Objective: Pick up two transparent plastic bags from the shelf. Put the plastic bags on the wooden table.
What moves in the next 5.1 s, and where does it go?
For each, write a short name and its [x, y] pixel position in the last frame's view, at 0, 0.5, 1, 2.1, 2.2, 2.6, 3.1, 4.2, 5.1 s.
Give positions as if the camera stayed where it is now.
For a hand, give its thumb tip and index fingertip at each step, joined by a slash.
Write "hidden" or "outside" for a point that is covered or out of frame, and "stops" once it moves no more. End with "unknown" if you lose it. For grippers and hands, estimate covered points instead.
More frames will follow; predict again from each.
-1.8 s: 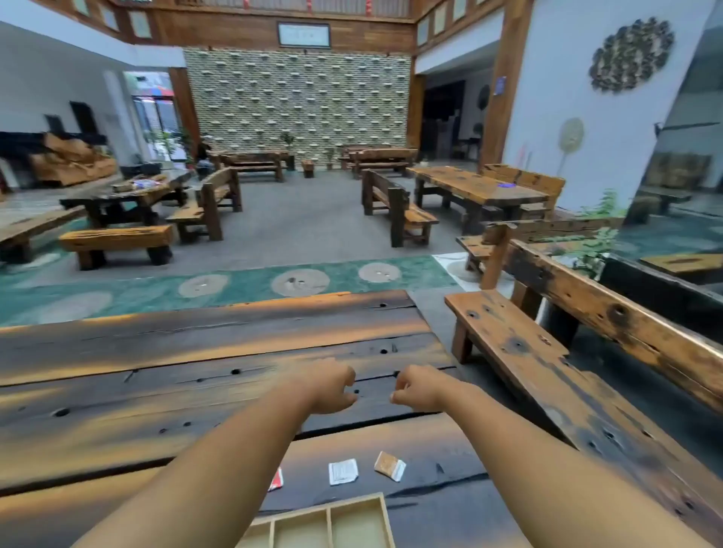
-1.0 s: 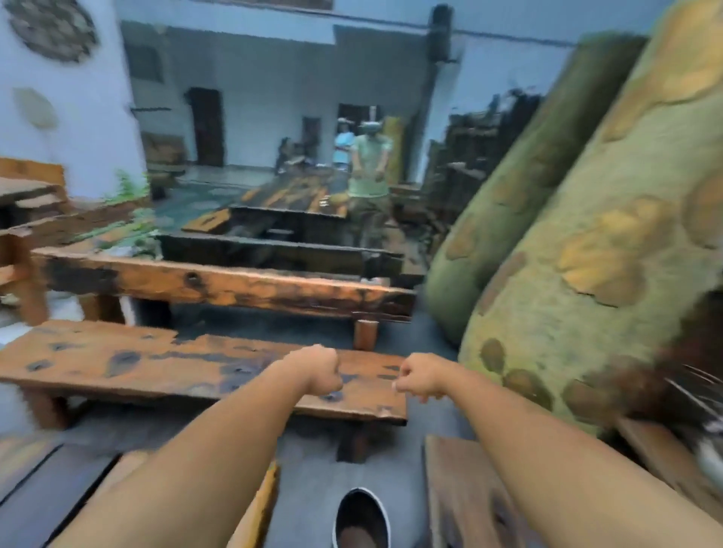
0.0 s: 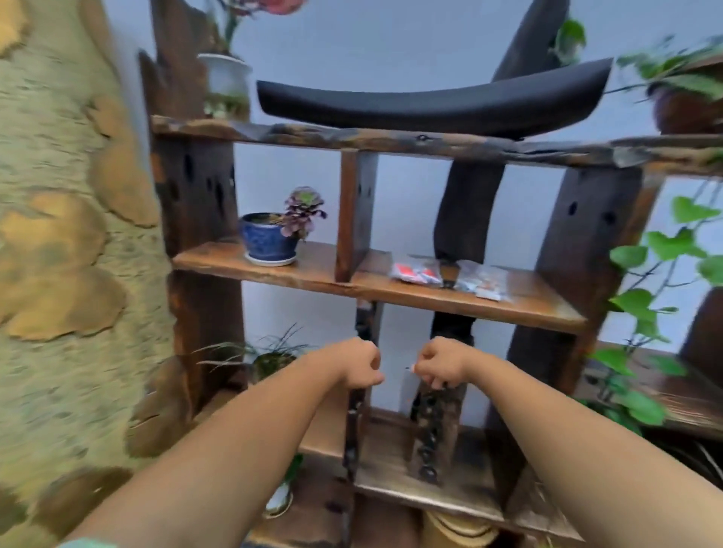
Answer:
clear zip bag for red packets: [416, 270] [416, 270] [421, 275] [412, 281] [412, 277] [371, 273] [208, 319] hidden hidden
clear zip bag of brown packets: [481, 280] [481, 280] [482, 283] [484, 290] [483, 288] [463, 286] [310, 306] hidden hidden
bunch of small red packets: [413, 272] [413, 272] [418, 279] [413, 284] [414, 279] [371, 282] [210, 329] hidden hidden
left hand: [381, 375]/[368, 372] [444, 294]/[431, 294] [440, 265]/[425, 265] [431, 251]/[419, 250] [433, 245]/[419, 241] [415, 234]/[393, 232] [257, 265]/[229, 268] unknown
right hand: [412, 367]/[421, 376] [478, 296]/[482, 302] [481, 263]/[483, 268] [474, 246]/[484, 257] [474, 242]/[486, 250] [444, 233]/[463, 241] [275, 249]/[299, 253] unknown

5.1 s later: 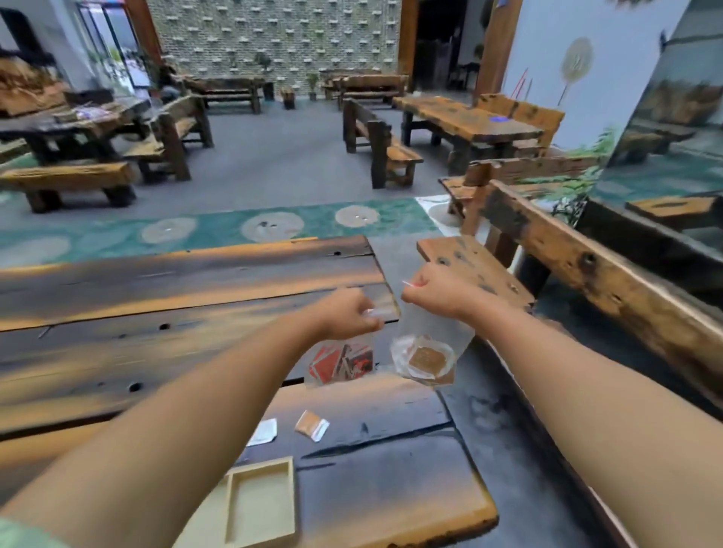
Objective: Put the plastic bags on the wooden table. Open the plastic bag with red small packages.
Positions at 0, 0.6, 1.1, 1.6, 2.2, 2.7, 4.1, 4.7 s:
clear zip bag for red packets: [341, 355] [348, 473] [359, 486] [354, 480] [354, 478] [354, 467] [336, 459] [232, 516]
clear zip bag of brown packets: [427, 347] [413, 451] [424, 468] [421, 466] [419, 463] [419, 451] [412, 452] [412, 452]
bunch of small red packets: [340, 363] [347, 483] [359, 498] [355, 493] [355, 493] [356, 486] [347, 489] outside
left hand: [379, 321]/[356, 325] [376, 440]/[358, 448] [384, 445]/[357, 463] [371, 422]/[352, 428] [368, 421]/[349, 425] [350, 430]/[335, 428] [332, 477]/[322, 452] [226, 545]/[221, 516]
right hand: [405, 290]/[426, 294] [399, 418]/[416, 416] [402, 437]/[417, 429] [378, 416]/[396, 417] [375, 417]/[392, 414] [368, 416]/[372, 402] [353, 472]/[355, 467] [248, 524]/[251, 517]

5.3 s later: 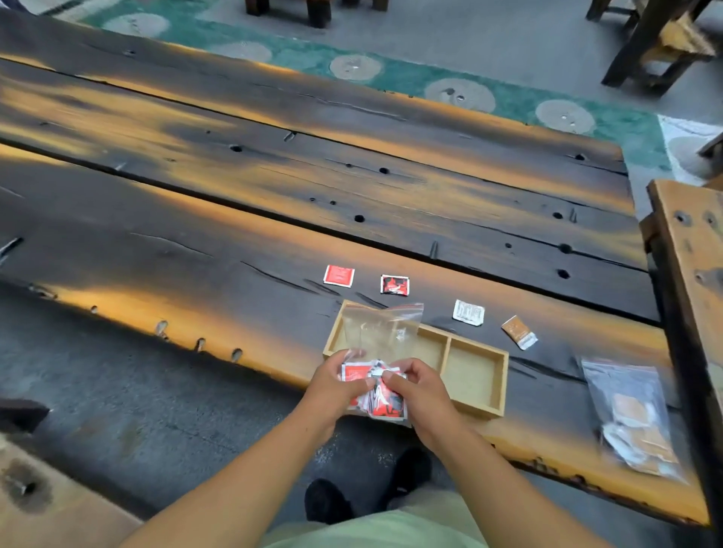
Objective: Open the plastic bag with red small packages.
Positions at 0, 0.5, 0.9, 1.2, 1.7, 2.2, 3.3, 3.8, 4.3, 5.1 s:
clear zip bag for red packets: [377, 359] [370, 328] [369, 323] [373, 323] [368, 319] [365, 311] [370, 316] [368, 324] [363, 326] [362, 324]
bunch of small red packets: [374, 390] [362, 353] [359, 345] [361, 343] [361, 342] [360, 337] hidden hidden hidden hidden
left hand: [374, 384]/[368, 356] [357, 348]/[352, 321] [350, 345]/[360, 322] [352, 342]/[364, 317] [373, 262]/[381, 224] [372, 273]/[365, 274] [377, 274]/[377, 296] [381, 299]/[375, 307] [376, 297]/[375, 306] [375, 301]/[374, 310]
right hand: [383, 376]/[391, 374] [369, 342]/[367, 342] [366, 336]/[367, 337] [367, 337]/[369, 335] [371, 334]/[369, 327] [372, 338]/[370, 326] [381, 307]/[376, 313] [374, 314]/[377, 324] [375, 314]/[372, 326] [375, 315]/[369, 321]

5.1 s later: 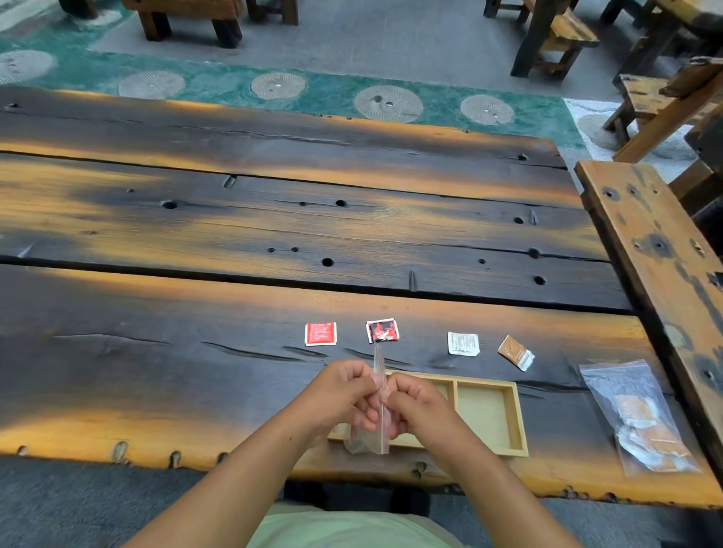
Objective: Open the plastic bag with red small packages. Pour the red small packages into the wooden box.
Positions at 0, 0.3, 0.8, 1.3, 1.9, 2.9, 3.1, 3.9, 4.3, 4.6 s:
clear zip bag for red packets: [373, 412] [385, 406] [382, 395] [399, 341] [387, 275] [372, 369] [372, 391] [365, 420] stops
bunch of small red packets: hidden hidden [370, 402] [408, 370] [383, 333] [373, 416] [380, 432] [370, 446] [366, 413] [367, 391]
left hand: [381, 380]/[382, 392] [377, 378]/[389, 387] [338, 369]/[328, 382] [374, 381]/[365, 323] [421, 248]/[406, 214] [366, 313]/[395, 326] [362, 343]/[393, 360] [357, 388]/[386, 410] [350, 385]/[382, 396] [347, 379]/[376, 390]
right hand: [384, 396]/[382, 411] [398, 385]/[385, 395] [437, 371]/[448, 383] [429, 329]/[431, 343] [437, 194]/[450, 213] [383, 394]/[367, 406] [378, 414]/[369, 429] [381, 428]/[367, 447] [392, 429]/[373, 447] [391, 425]/[370, 445]

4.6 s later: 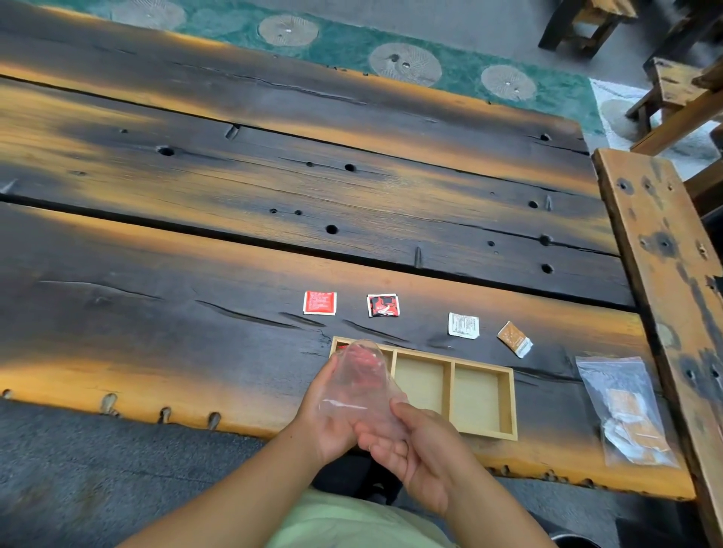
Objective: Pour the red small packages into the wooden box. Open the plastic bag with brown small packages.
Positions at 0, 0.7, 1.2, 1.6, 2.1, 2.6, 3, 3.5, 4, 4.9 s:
clear zip bag for red packets: [363, 392] [366, 390] [375, 359] [436, 385] [572, 397] [554, 397] [547, 396] [551, 396] stops
clear zip bag of brown packets: [626, 410] [626, 410] [626, 410] [626, 410] [626, 410] [626, 410] [626, 410] [626, 410] [626, 410] [644, 394]
left hand: [347, 353]/[374, 365] [358, 344]/[388, 360] [383, 318]/[384, 324] [438, 359]/[435, 334] [556, 362]/[534, 348] [539, 374]/[521, 362] [530, 377]/[510, 362] [533, 380]/[514, 363] [596, 399]/[592, 389] [655, 414]/[650, 395]
right hand: [390, 403]/[366, 420] [393, 410]/[365, 436] [398, 393]/[384, 410] [461, 372]/[450, 384] [585, 379]/[579, 396] [567, 394]/[575, 407] [560, 395]/[573, 407] [566, 401]/[571, 391] [640, 411]/[645, 406] [653, 406]/[656, 397]

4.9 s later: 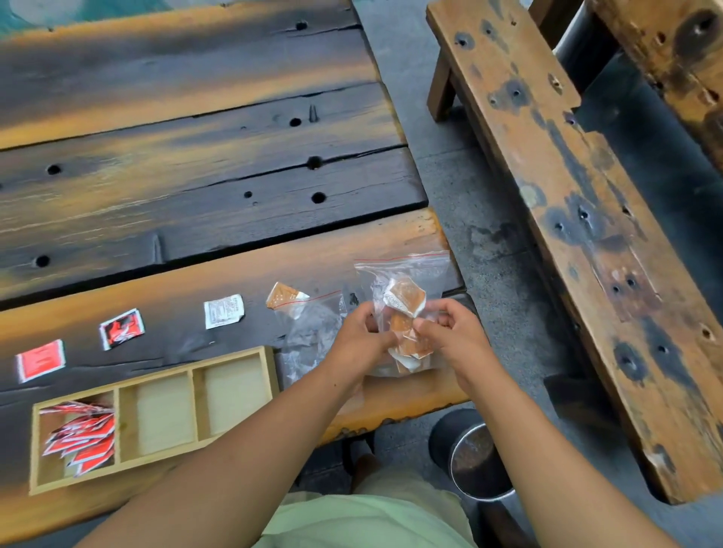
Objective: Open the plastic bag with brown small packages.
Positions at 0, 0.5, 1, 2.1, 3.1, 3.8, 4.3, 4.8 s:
clear zip bag of brown packets: [403, 314] [262, 319] [122, 369] [133, 415] [75, 454] [101, 403] [82, 410] outside
left hand: [403, 338]/[399, 317] [253, 351]/[242, 320] [44, 314]/[67, 308] [102, 364]/[119, 401] [67, 404]/[67, 435] [55, 405]/[10, 438] [18, 406]/outside outside
right hand: [415, 323]/[420, 311] [266, 314]/[268, 304] [131, 363]/[127, 346] [139, 403]/[126, 424] [60, 430]/[57, 455] [172, 358]/[156, 386] [117, 358]/[94, 392] outside

